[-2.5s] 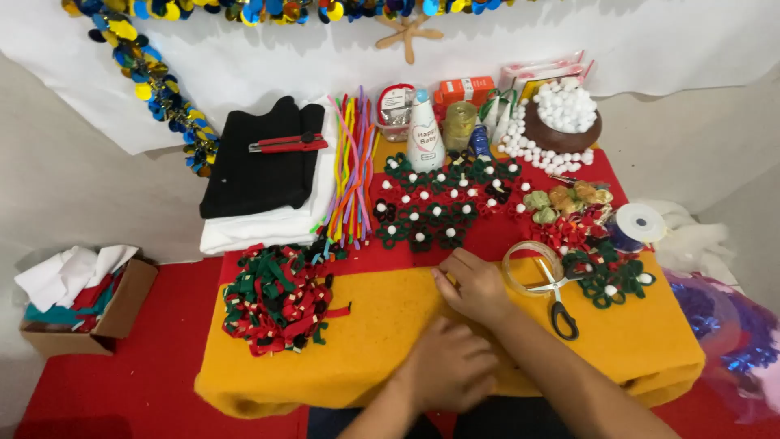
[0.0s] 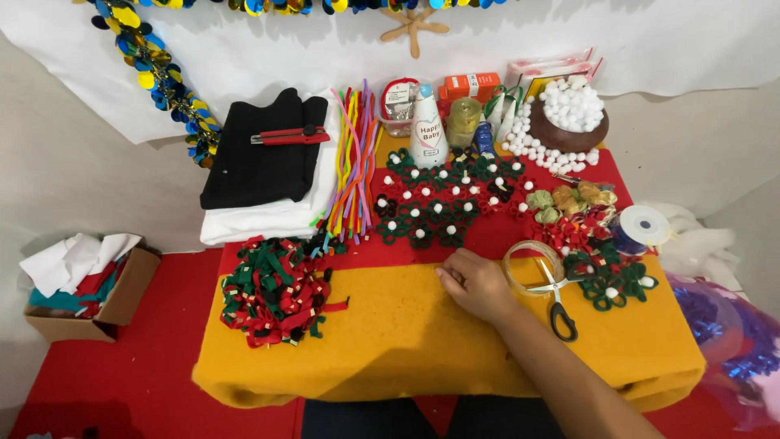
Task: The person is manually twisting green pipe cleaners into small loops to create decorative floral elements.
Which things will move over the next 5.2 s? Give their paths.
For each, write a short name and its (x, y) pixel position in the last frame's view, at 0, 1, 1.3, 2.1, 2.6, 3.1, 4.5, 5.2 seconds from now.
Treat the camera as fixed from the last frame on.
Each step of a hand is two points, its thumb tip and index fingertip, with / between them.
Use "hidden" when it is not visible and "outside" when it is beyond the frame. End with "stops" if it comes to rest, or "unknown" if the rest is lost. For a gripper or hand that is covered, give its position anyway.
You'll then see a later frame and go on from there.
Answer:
green felt strip (curled): hidden hidden (257, 240) (255, 239) (288, 248) (419, 304) hidden (439, 320)
green felt strip (straight): hidden hidden hidden hidden (306, 264) (422, 324) (374, 293) (374, 293)
left hand: outside (267, 260)/(266, 251) (258, 246)/(258, 242) (253, 244)/(249, 238) (301, 254)/(294, 258) (422, 310)/(418, 308) (440, 334)/(441, 331) (433, 316)/(437, 320)
right hand: (439, 272)/(447, 277) (439, 271)/(446, 273) (440, 271)/(446, 273) (439, 271)/(445, 273) (438, 267)/(444, 271) (427, 304)/(424, 300) (466, 327)/(446, 330) (453, 327)/(444, 327)

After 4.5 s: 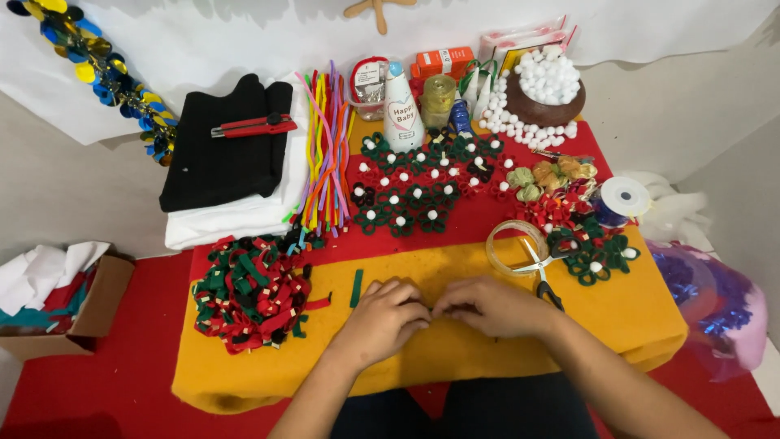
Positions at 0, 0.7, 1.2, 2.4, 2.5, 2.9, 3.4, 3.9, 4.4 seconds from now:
small piece of tape: hidden hidden hidden hidden hidden (626, 211) (634, 198) (586, 247) (494, 342)
left hand: (426, 324)/(428, 321) (419, 306)/(423, 310) (428, 323)/(421, 306) (416, 318)/(427, 317) (416, 318)/(426, 317) (416, 318)/(425, 317) (418, 320)/(425, 316) (448, 314)/(448, 308) (486, 352)/(485, 327)
right hand: (453, 315)/(433, 320) (440, 315)/(431, 317) (438, 314)/(436, 309) (631, 216)/(634, 214) (633, 217)/(634, 213) (635, 215)/(632, 211) (643, 203)/(643, 201) (578, 278)/(575, 279) (504, 359)/(513, 351)

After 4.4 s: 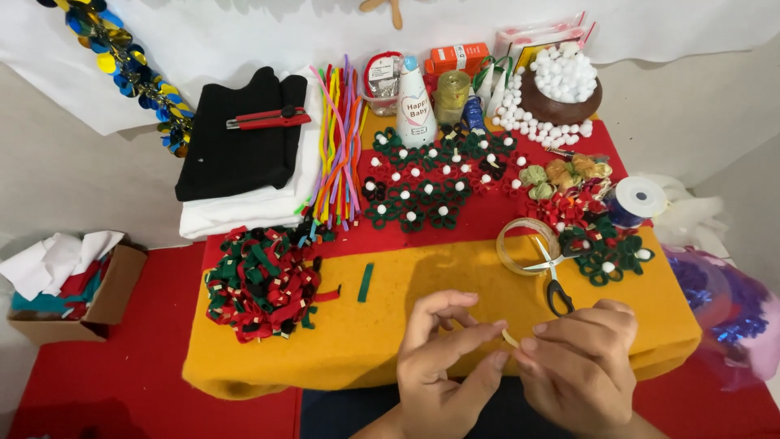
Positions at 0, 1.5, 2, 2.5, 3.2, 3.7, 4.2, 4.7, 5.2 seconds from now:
green felt strip (curled): hidden (439, 301) (439, 301) (439, 301) (439, 301) (439, 301) (439, 298) (437, 286) (451, 289)
small piece of tape: (509, 338) (501, 368) (483, 348) (482, 339) (482, 340) (514, 310) (463, 319) (467, 313) hidden
left hand: (501, 347)/(500, 323) (477, 364)/(496, 367) (470, 351)/(478, 350) (478, 354)/(477, 342) (471, 337)/(474, 343) (417, 312)/(406, 325) (430, 304)/(431, 306) (434, 305)/(435, 302) (445, 315)/(453, 311)
right hand: (519, 355)/(528, 347) (503, 388)/(505, 362) (486, 361)/(490, 347) (480, 344)/(488, 338) (488, 338)/(489, 343) (515, 309)/(519, 312) (466, 323)/(468, 322) (470, 316)/(473, 316) (496, 295)/(500, 299)

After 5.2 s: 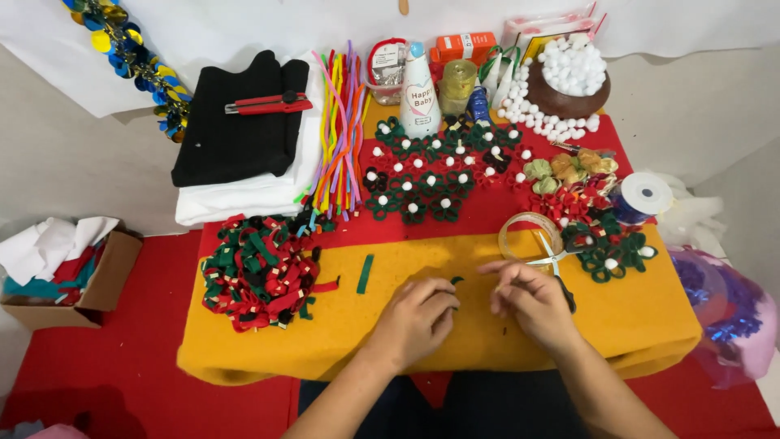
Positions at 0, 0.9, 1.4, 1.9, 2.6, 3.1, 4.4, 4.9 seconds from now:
green felt strip (curled): (456, 282) (475, 282) (477, 279) (484, 287) (489, 282) hidden (467, 293) (460, 285)
small green felt loop: hidden hidden hidden (598, 218) (606, 222) (534, 274) (478, 290) (493, 276)
left hand: (447, 308)/(456, 305) (457, 299)/(466, 291) (452, 296)/(448, 314) (470, 293)/(480, 284) (485, 286)/(481, 288) (472, 277)/(467, 272) (444, 310)/(455, 299) (456, 290)/(456, 286)
right hand: (499, 289)/(503, 294) (646, 292)/(638, 298) (636, 234)/(632, 236) (614, 226)/(615, 231) (637, 230)/(643, 236) (551, 262)/(551, 261) (497, 300)/(496, 298) (503, 294)/(504, 292)

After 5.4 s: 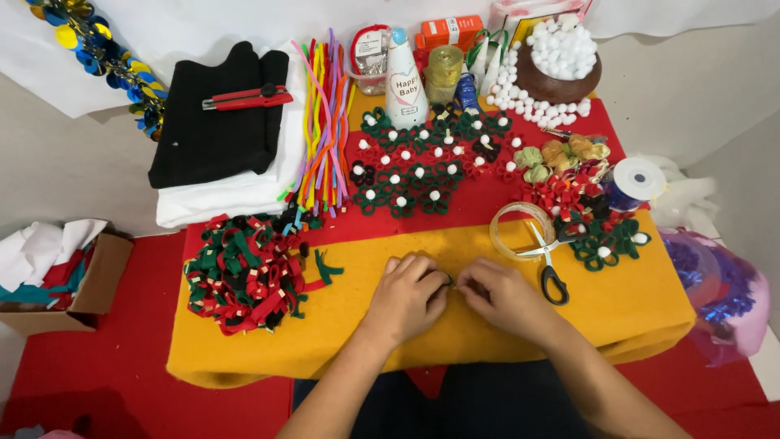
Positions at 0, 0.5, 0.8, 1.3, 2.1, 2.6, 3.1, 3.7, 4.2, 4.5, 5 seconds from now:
green felt strip (curled): (448, 282) (441, 277) (441, 273) stops
small piece of tape: hidden (457, 284) (460, 272) (454, 271) (449, 272) (446, 270) stops
right hand: (464, 292)/(462, 288) (463, 288)/(462, 285) (464, 273)/(464, 271) (458, 275)/(461, 273) (455, 273)/(458, 275) (455, 275)/(457, 276) (452, 276)/(454, 278) (449, 279)/(450, 278) (449, 283)/(447, 276) (460, 279)/(446, 277) (472, 272)/(453, 275)

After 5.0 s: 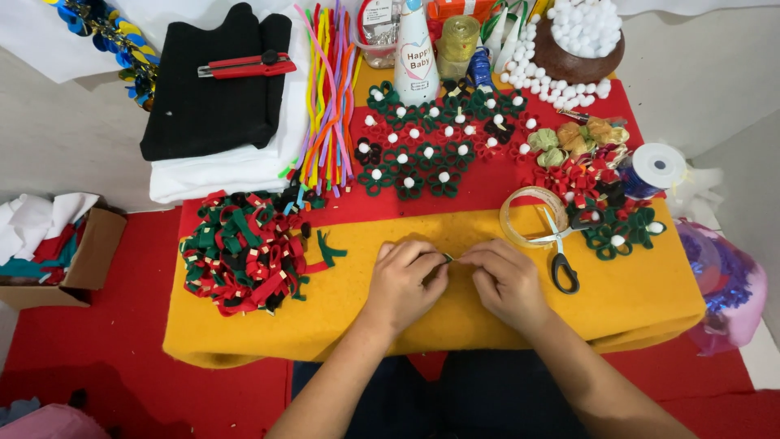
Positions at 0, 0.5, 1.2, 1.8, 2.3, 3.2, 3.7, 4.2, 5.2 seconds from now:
green felt strip (curled): (446, 257) (444, 255) (444, 253) (439, 250) (433, 243) (443, 249) stops
small piece of tape: (448, 256) (447, 253) (446, 252) (441, 249) (434, 245) (443, 248) hidden hidden (445, 249)
left hand: (443, 262)/(443, 260) (444, 263)/(443, 259) (445, 262)/(445, 258) (441, 252)/(443, 253) (434, 242)/(438, 251) (444, 251)/(445, 254) (443, 254)/(444, 256) stops
right hand: (481, 261)/(461, 263) (473, 263)/(456, 267) (470, 264)/(453, 266) (460, 276)/(449, 266) (454, 286)/(443, 267) (451, 263)/(447, 244) (454, 263)/(447, 253) (453, 258)/(450, 256) (475, 256)/(469, 249)

